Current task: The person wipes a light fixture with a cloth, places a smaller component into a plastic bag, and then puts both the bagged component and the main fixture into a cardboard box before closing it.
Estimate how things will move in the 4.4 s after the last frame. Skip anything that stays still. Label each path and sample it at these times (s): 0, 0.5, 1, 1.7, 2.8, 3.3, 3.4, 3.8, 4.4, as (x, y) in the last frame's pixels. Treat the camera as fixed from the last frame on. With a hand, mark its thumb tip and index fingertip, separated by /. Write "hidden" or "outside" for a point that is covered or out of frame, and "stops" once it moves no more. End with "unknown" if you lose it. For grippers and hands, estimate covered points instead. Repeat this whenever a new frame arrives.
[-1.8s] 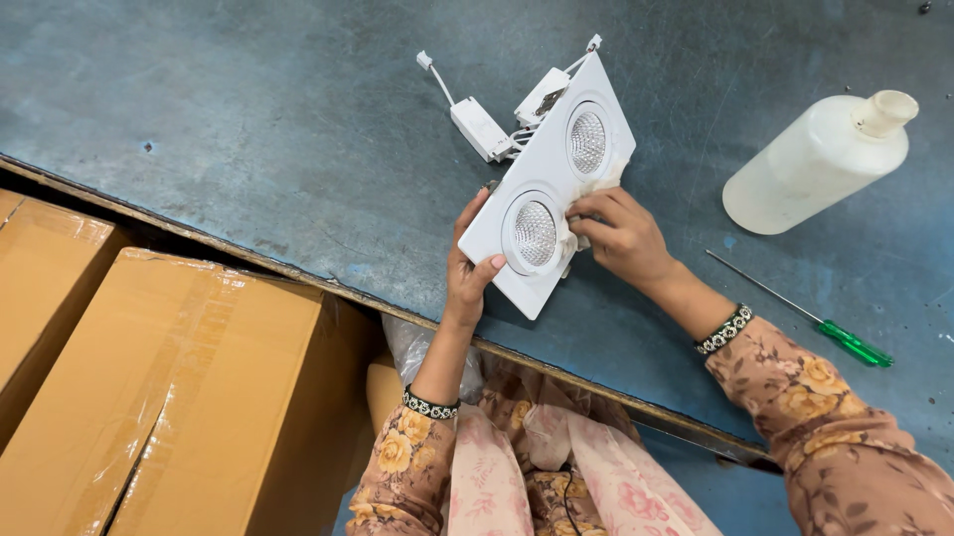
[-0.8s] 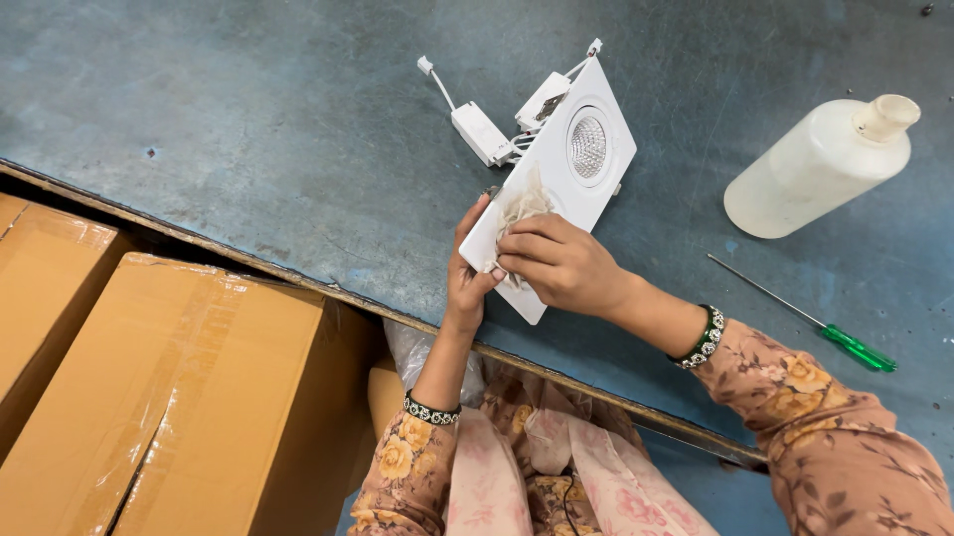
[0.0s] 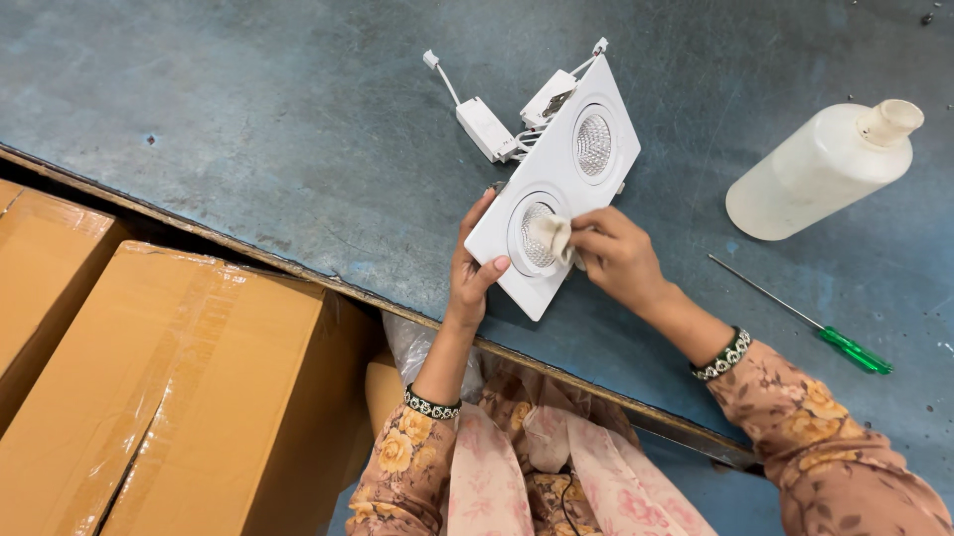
white cloth: (553, 235) (525, 259) (549, 218) (541, 223) (533, 228) (522, 274) (515, 262) (529, 229) (521, 227)
left hand: (507, 260)/(489, 196) (500, 262)/(485, 197) (503, 263)/(486, 198) (499, 259)/(485, 196) (492, 257)/(480, 199) (494, 258)/(481, 200) (494, 258)/(482, 199) (491, 254)/(479, 201) (484, 248)/(482, 206)
right hand: (580, 242)/(571, 236) (545, 261)/(538, 255) (575, 218)/(564, 212) (562, 230)/(557, 225) (552, 234)/(550, 225) (544, 270)/(537, 265) (540, 256)/(531, 252) (552, 226)/(546, 222) (538, 232)/(527, 224)

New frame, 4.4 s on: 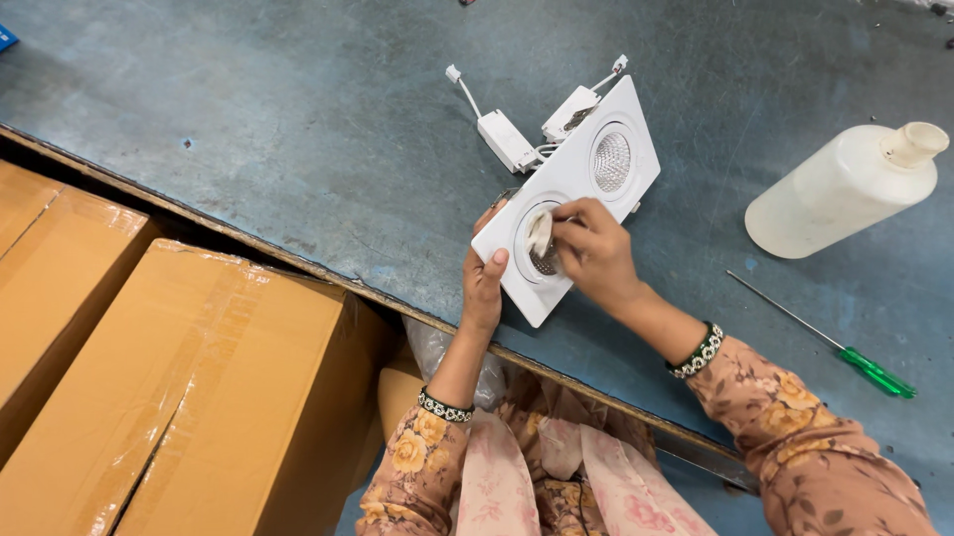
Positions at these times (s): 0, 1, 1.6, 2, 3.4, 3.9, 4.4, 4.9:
white cloth: (541, 232) (621, 211) (550, 311) (492, 265) (644, 146) (625, 190) (931, 119) (894, 134)
left hand: (505, 251)/(504, 211) (436, 358)/(415, 335) (415, 363)/(389, 327) (458, 251)/(481, 210) (504, 267)/(491, 227) (504, 271)/(490, 230) (504, 271)/(488, 230) (503, 279)/(486, 237)
right hand: (558, 237)/(547, 229) (638, 216)/(633, 206) (579, 316)/(564, 310) (530, 279)/(518, 268) (647, 166)/(643, 140) (644, 184)/(641, 165) (951, 150)/outside (855, 171)/(880, 159)

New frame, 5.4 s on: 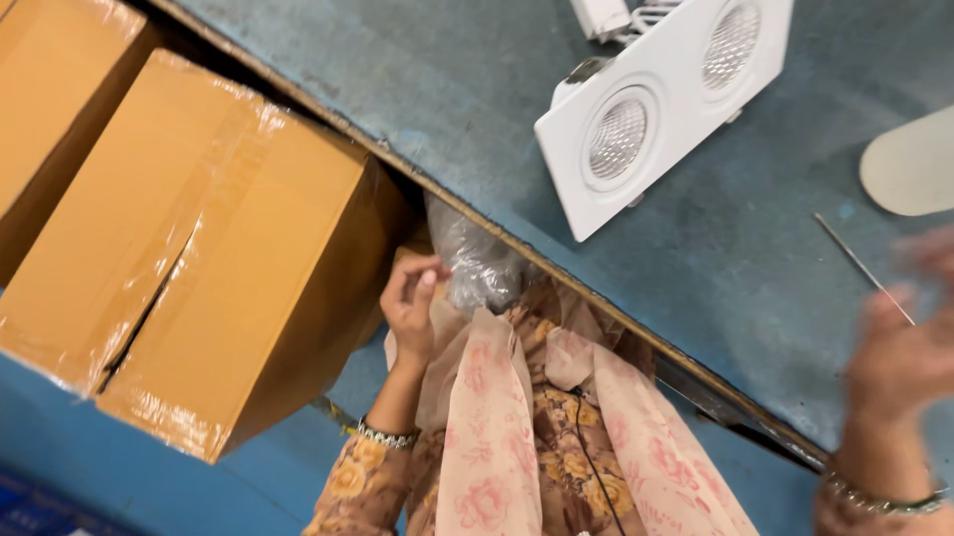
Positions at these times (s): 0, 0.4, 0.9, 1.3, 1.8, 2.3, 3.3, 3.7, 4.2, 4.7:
clear plastic bag: hidden (484, 282) (558, 340) (548, 307) (574, 285) (508, 251) (536, 281) (571, 245) (571, 231) (533, 150)
left hand: (440, 273)/(441, 259) (478, 298)/(443, 265) (459, 287)/(435, 256) (564, 384)/(546, 291) (535, 303)/(546, 293) (490, 256)/(509, 252) (470, 243)/(485, 233) (542, 330)/(540, 305) (441, 261)/(425, 256) (520, 356)/(453, 277)

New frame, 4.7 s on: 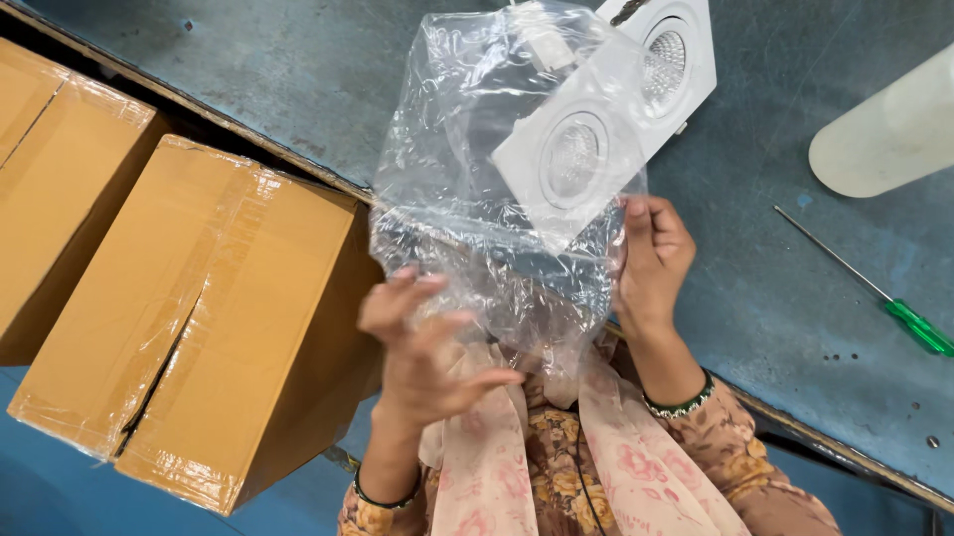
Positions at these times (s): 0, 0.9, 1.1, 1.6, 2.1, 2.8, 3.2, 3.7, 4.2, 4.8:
white twin-spot light fixture with wired drivers: (614, 112) (614, 112) (616, 111) (664, 93) (663, 170) (631, 226) (627, 240) stops
clear plastic bag: (510, 186) (458, 109) (460, 97) (464, 84) (458, 84) (464, 92) (462, 88) (458, 82) (465, 94) (462, 93)
left hand: (508, 365)/(441, 294) (452, 155)/(451, 119) (467, 164)/(451, 137) (452, 164)/(441, 130) (436, 151)/(437, 133) (440, 150)/(436, 138) (439, 148)/(435, 138) (433, 148)/(430, 136) (440, 149)/(435, 143) (439, 148)/(435, 148)
right hand: (639, 203)/(622, 205) (648, 173)/(626, 170) (637, 148)/(620, 158) (691, 77)/(691, 66) (652, 213)/(660, 205) (599, 294)/(619, 277) (645, 183)/(657, 180) (626, 81)/(664, 36) (695, 134)/(669, 88) (678, 205)/(636, 198)

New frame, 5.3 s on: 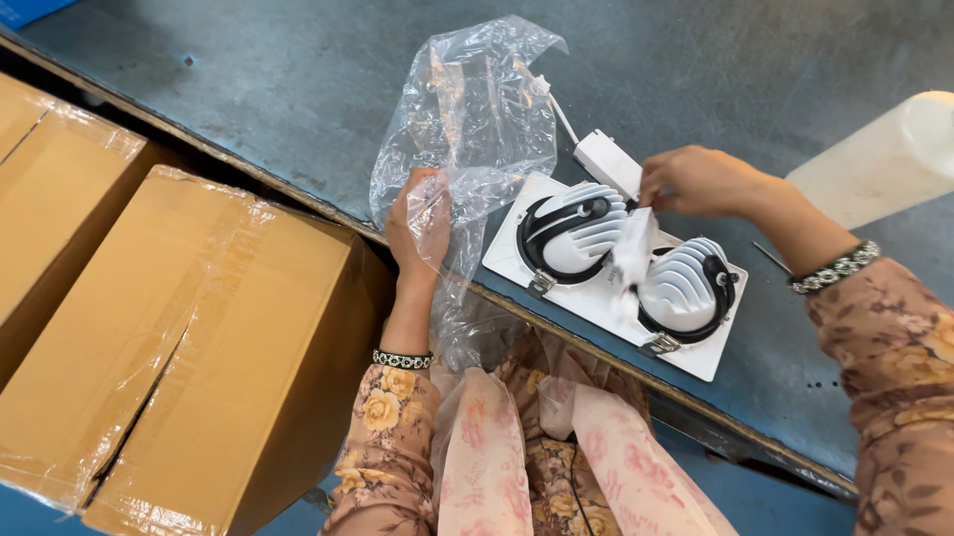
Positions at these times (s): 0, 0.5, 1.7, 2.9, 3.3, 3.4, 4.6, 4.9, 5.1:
clear plastic bag: (468, 128) (472, 130) (471, 133) (477, 135) (566, 120) (566, 120) (579, 115) (406, 72) (378, 55)
left hand: (445, 186)/(437, 176) (449, 184)/(443, 177) (446, 188)/(441, 180) (457, 185)/(461, 176) (534, 190)/(542, 182) (534, 185)/(544, 184) (538, 187)/(541, 183) (348, 87)/(334, 65) (403, 96)/(399, 74)
right hand: (657, 208)/(645, 202) (624, 162)/(629, 133) (651, 281)/(629, 248) (824, 320)/(797, 300) (795, 304)/(762, 296) (790, 298)/(750, 294) (754, 314)/(695, 294) (758, 324)/(707, 308) (769, 326)/(719, 308)

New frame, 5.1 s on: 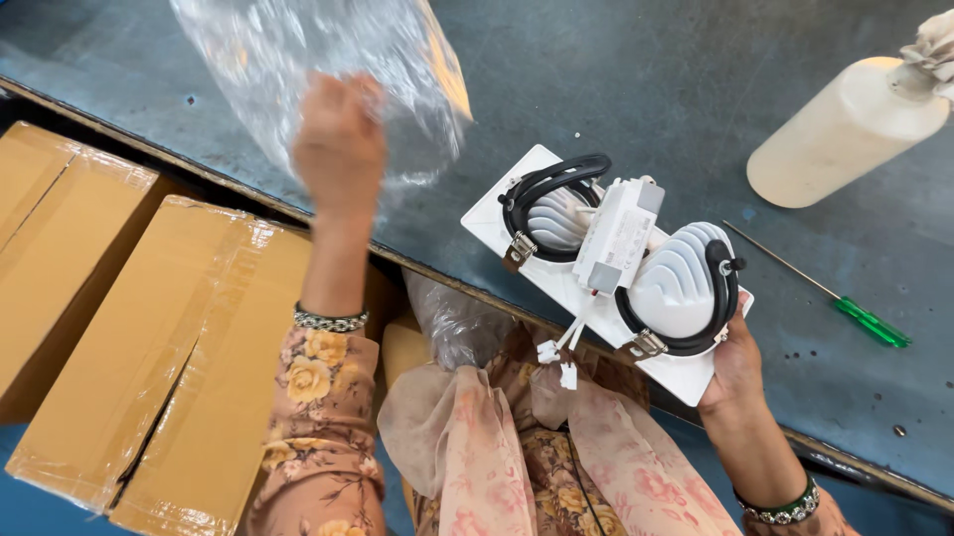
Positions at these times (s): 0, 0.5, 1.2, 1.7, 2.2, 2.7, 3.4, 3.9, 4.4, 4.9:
white twin-spot light fixture with wired drivers: (613, 264) (638, 266) (610, 250) (574, 275) (574, 235) (559, 246) (541, 235) (561, 226) (556, 212) (552, 190)
clear plastic bag: (335, 74) (411, 147) (408, 148) (406, 123) (445, 79) (493, 64) (485, 68) (506, 61) (497, 58) (441, 91)
left hand: (362, 108)/(356, 89) (484, 180)/(474, 167) (495, 161)/(488, 160) (558, 147)/(534, 138) (525, 130)/(516, 137) (570, 168)/(558, 163) (527, 161)/(519, 157) (505, 211)/(501, 178) (462, 193)/(458, 188) (464, 235)/(467, 219)
right hand: (740, 292)/(693, 280) (766, 300)/(727, 286) (722, 296)/(677, 281) (694, 296)/(653, 287) (679, 281)/(639, 268) (652, 284)/(615, 266) (620, 283)/(586, 271) (645, 278)/(613, 262) (644, 268)/(613, 252) (645, 249)/(617, 240)

